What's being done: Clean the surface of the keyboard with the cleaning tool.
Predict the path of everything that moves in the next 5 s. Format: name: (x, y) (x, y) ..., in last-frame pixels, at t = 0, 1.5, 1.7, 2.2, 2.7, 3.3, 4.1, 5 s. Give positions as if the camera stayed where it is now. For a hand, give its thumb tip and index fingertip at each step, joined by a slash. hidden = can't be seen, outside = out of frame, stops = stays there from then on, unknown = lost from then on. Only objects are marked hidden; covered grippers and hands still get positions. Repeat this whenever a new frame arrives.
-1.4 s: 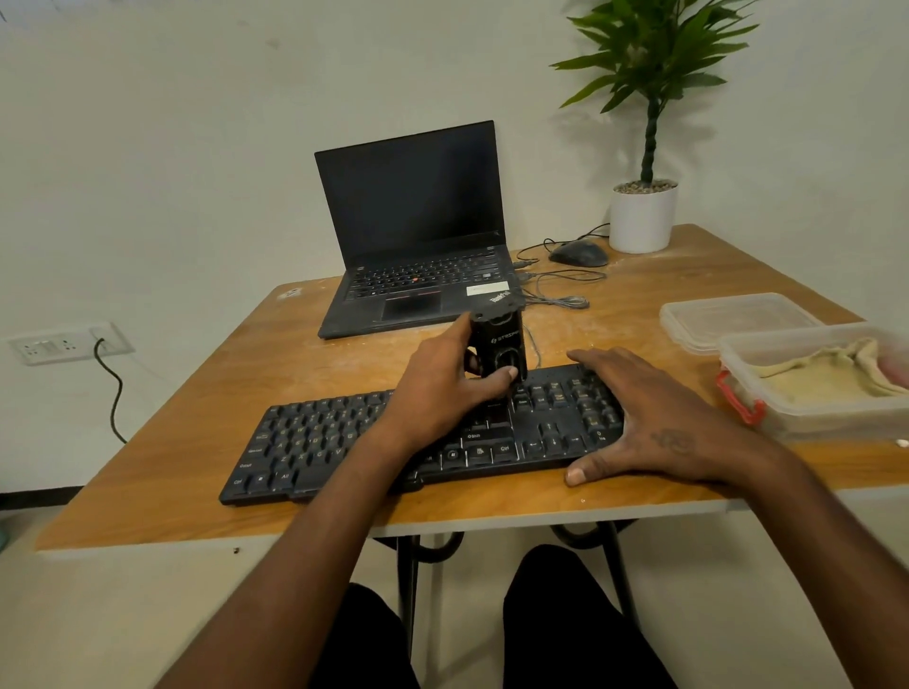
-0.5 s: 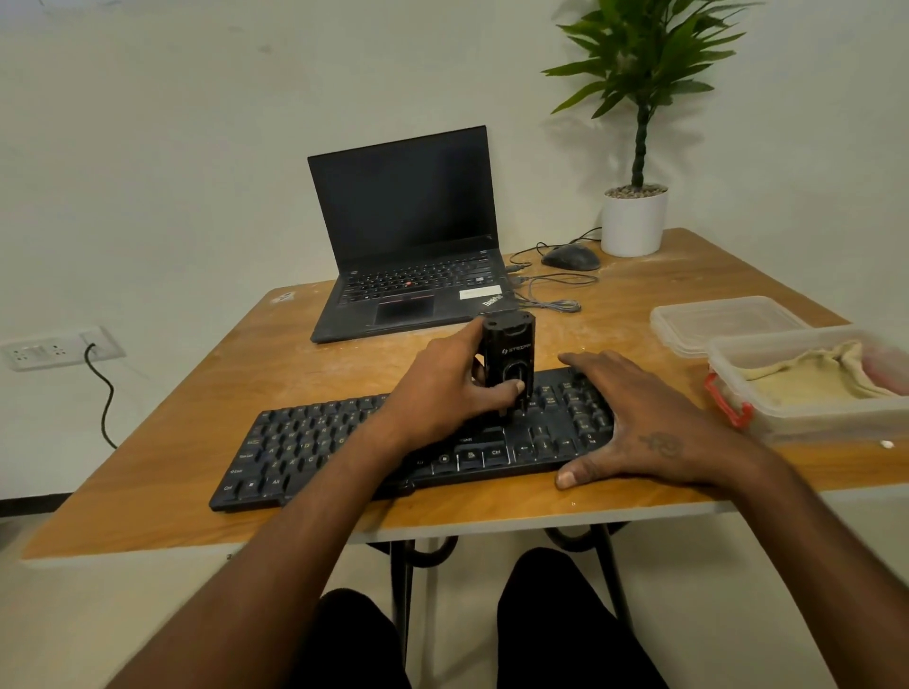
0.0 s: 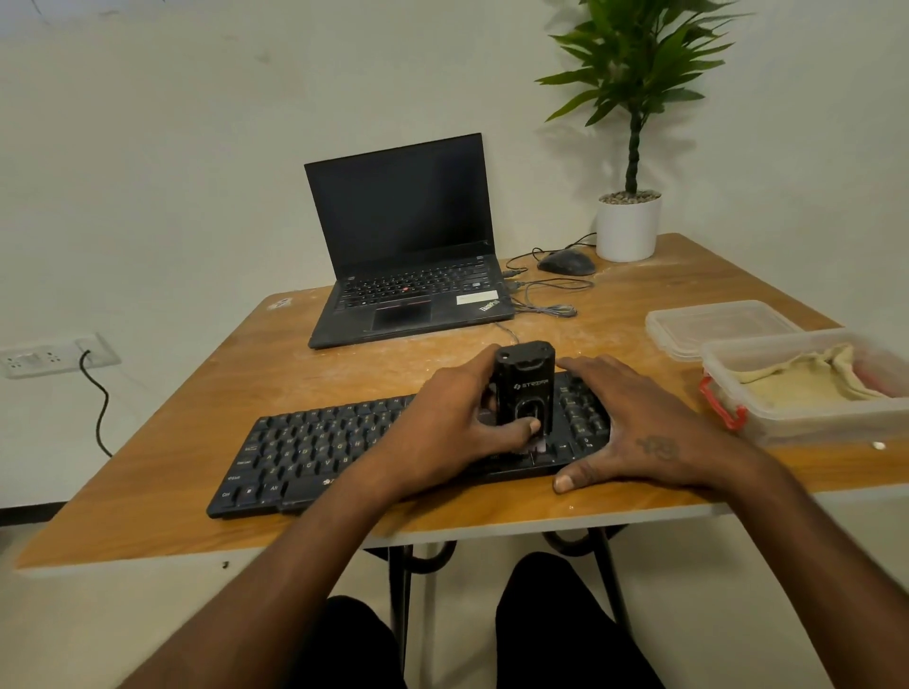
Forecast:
black keyboard cleaning brush: (525, 395) (574, 389) (565, 382) (575, 357) (572, 346) (606, 372) (615, 375) (551, 367)
left hand: (536, 421)/(526, 356) (584, 419)/(575, 352) (580, 410)/(566, 347) (589, 381)/(573, 325) (587, 369)/(570, 315) (618, 394)/(611, 340) (625, 399)/(618, 342) (560, 390)/(560, 340)
right hand: (557, 486)/(554, 357) (581, 485)/(590, 329) (592, 485)/(593, 333) (598, 481)/(598, 331) (595, 482)/(601, 328) (593, 477)/(610, 314) (603, 470)/(618, 312) (602, 473)/(620, 313)

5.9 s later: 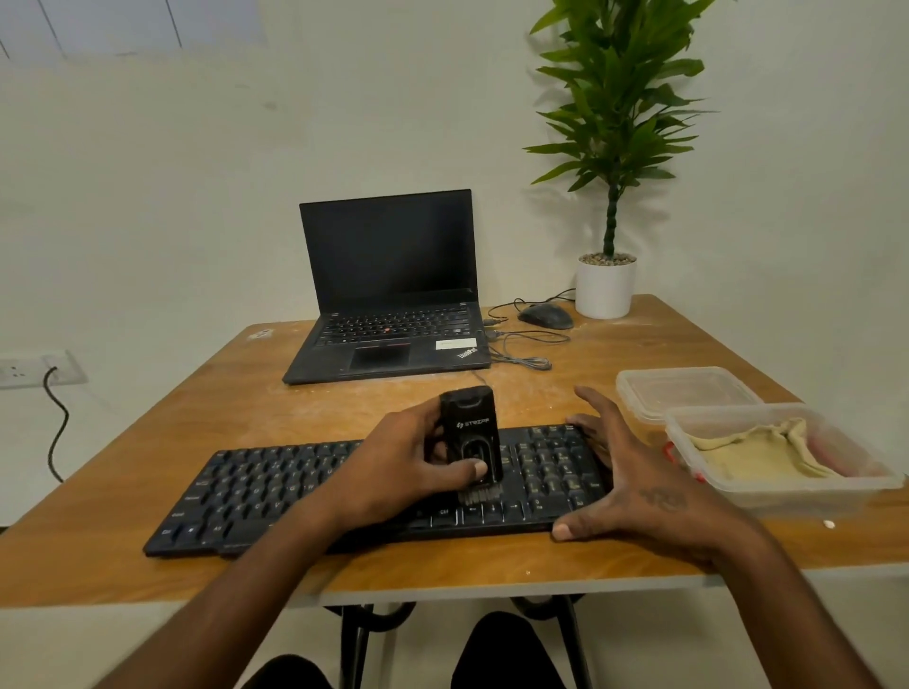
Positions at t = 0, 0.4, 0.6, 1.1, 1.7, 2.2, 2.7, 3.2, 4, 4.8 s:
black keyboard cleaning brush: (472, 438) (446, 408) (440, 441) (387, 406) (374, 446) (356, 418) (303, 457) (305, 425) (238, 436) (193, 427)
left hand: (477, 466)/(475, 407) (461, 428)/(449, 375) (447, 469)/(446, 411) (398, 430)/(389, 382) (378, 481)/(382, 418) (357, 445)/(360, 399) (304, 491)/(313, 437) (306, 450)/(314, 413) (242, 466)/(249, 426) (199, 454)/(203, 418)
right hand: (560, 541)/(576, 380) (556, 540)/(571, 382) (557, 538)/(572, 381) (557, 545)/(564, 388) (556, 547)/(557, 391) (553, 549)/(551, 395) (551, 553)/(549, 393) (550, 553)/(550, 392) (565, 555)/(555, 394) (567, 549)/(562, 397)

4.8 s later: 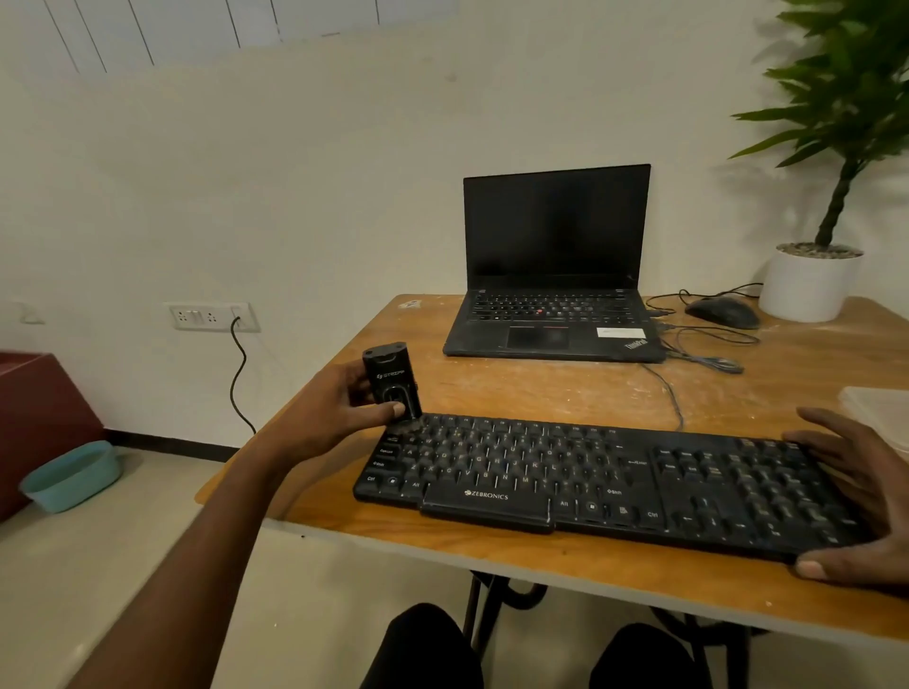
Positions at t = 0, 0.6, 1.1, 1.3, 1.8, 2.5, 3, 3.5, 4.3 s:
black keyboard cleaning brush: (392, 385) (378, 392) (475, 391) (523, 386) (659, 396) (797, 407) (827, 439) (790, 461) (658, 420)
left hand: (397, 410)/(400, 377) (381, 420)/(385, 383) (473, 417)/(477, 375) (522, 412)/(524, 366) (662, 420)/(659, 363) (812, 430)/(792, 372) (848, 468)/(829, 397) (816, 496)/(794, 416) (685, 407)/(615, 386)
right hand: (804, 588)/(786, 409) (802, 586)/(785, 409) (815, 596)/(784, 411) (815, 593)/(793, 408) (818, 585)/(807, 404) (820, 574)/(851, 390) (820, 572)/(868, 381) (815, 570)/(863, 383) (775, 433)/(778, 378)

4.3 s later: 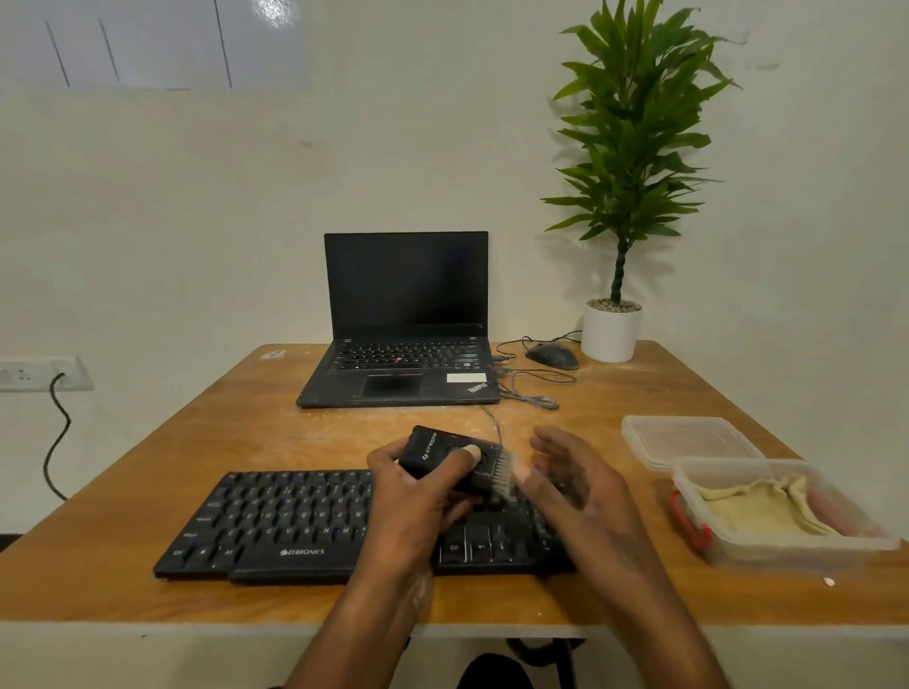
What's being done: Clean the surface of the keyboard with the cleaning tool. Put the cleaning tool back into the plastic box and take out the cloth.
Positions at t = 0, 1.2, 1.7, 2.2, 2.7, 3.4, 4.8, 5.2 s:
black keyboard cleaning brush: (453, 460) (412, 473) (442, 473) (670, 530) (818, 604) (805, 590) stops
pale yellow cloth: (760, 510) (760, 510) (760, 510) (760, 510) (760, 510) (760, 510) (780, 427) (729, 422)
left hand: (470, 448)/(422, 432) (395, 447)/(409, 446) (429, 447)/(433, 451) (662, 537)/(627, 493) (825, 620)/(764, 562) (800, 595)/(725, 554) (714, 442)/(670, 408) (651, 411)/(680, 418)
right hand: (516, 466)/(533, 418) (415, 460)/(429, 444) (451, 452)/(483, 439) (696, 503)/(709, 504) (845, 579)/(857, 595) (864, 535)/(889, 552) (791, 384)/(811, 402) (774, 363)/(789, 370)

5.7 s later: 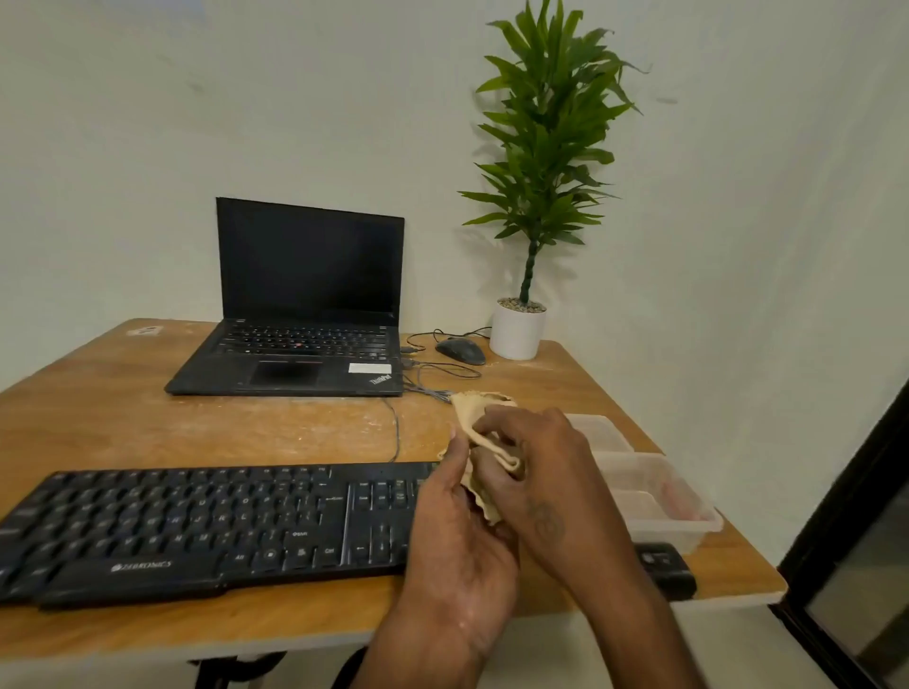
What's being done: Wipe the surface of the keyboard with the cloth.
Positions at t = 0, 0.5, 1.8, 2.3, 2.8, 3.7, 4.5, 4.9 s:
pale yellow cloth: (486, 443) (388, 436) (101, 449) (124, 424) (45, 482) (107, 500) (54, 524) (43, 542)
left hand: (468, 428)/(514, 421) (380, 436)/(396, 415) (56, 463)/(90, 438) outside outside/(20, 428) outside/(16, 428) outside/(28, 434) outside/(28, 435)
right hand: (472, 446)/(464, 418) (425, 456)/(444, 437) (113, 419)/(134, 397) (107, 421)/(113, 385) (85, 474)/(13, 481) (127, 493)/(71, 487) (90, 509)/(21, 502) (62, 531)/(7, 516)

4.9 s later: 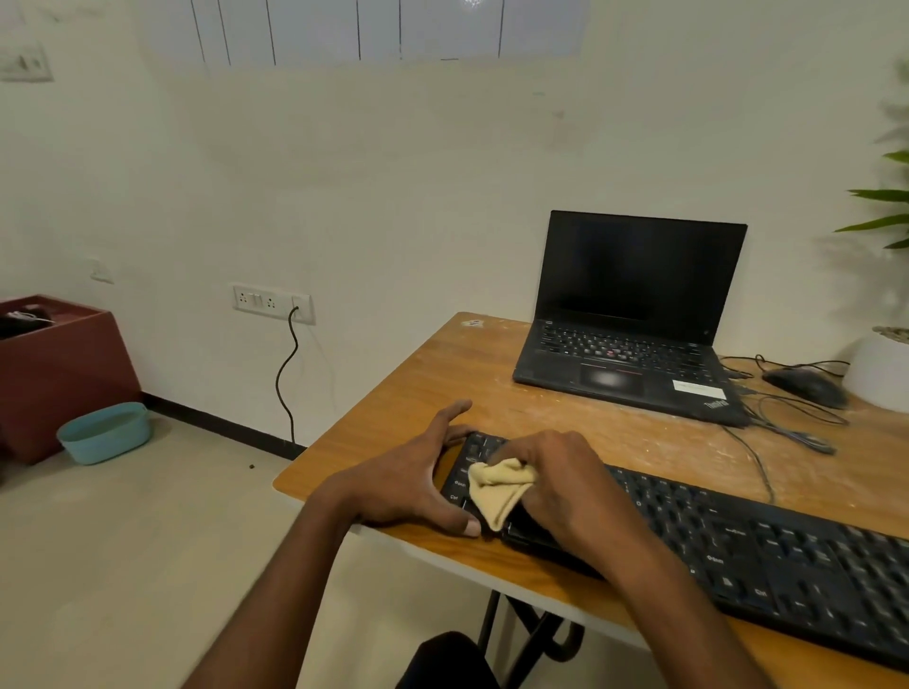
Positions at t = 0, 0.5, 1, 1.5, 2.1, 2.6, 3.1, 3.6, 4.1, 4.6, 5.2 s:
pale yellow cloth: (500, 490) (466, 495) (468, 503) (495, 496) (487, 470) (513, 465) (531, 453) (516, 444) (524, 459) (512, 476) (498, 496)
left hand: (472, 531)/(475, 401) (466, 541)/(478, 403) (476, 542)/(482, 404) (474, 537)/(481, 404) (473, 538)/(480, 405) (470, 539)/(480, 406) (469, 539)/(479, 409) (466, 546)/(483, 413) (465, 552)/(484, 412) stops
right hand: (515, 486)/(483, 463) (483, 497)/(445, 470) (466, 505)/(442, 470) (497, 498)/(471, 470) (501, 470)/(471, 449) (526, 470)/(498, 446) (551, 453)/(519, 438) (538, 447)/(508, 432) (540, 463)/(511, 443) (539, 485)/(499, 453) (529, 501)/(484, 476)

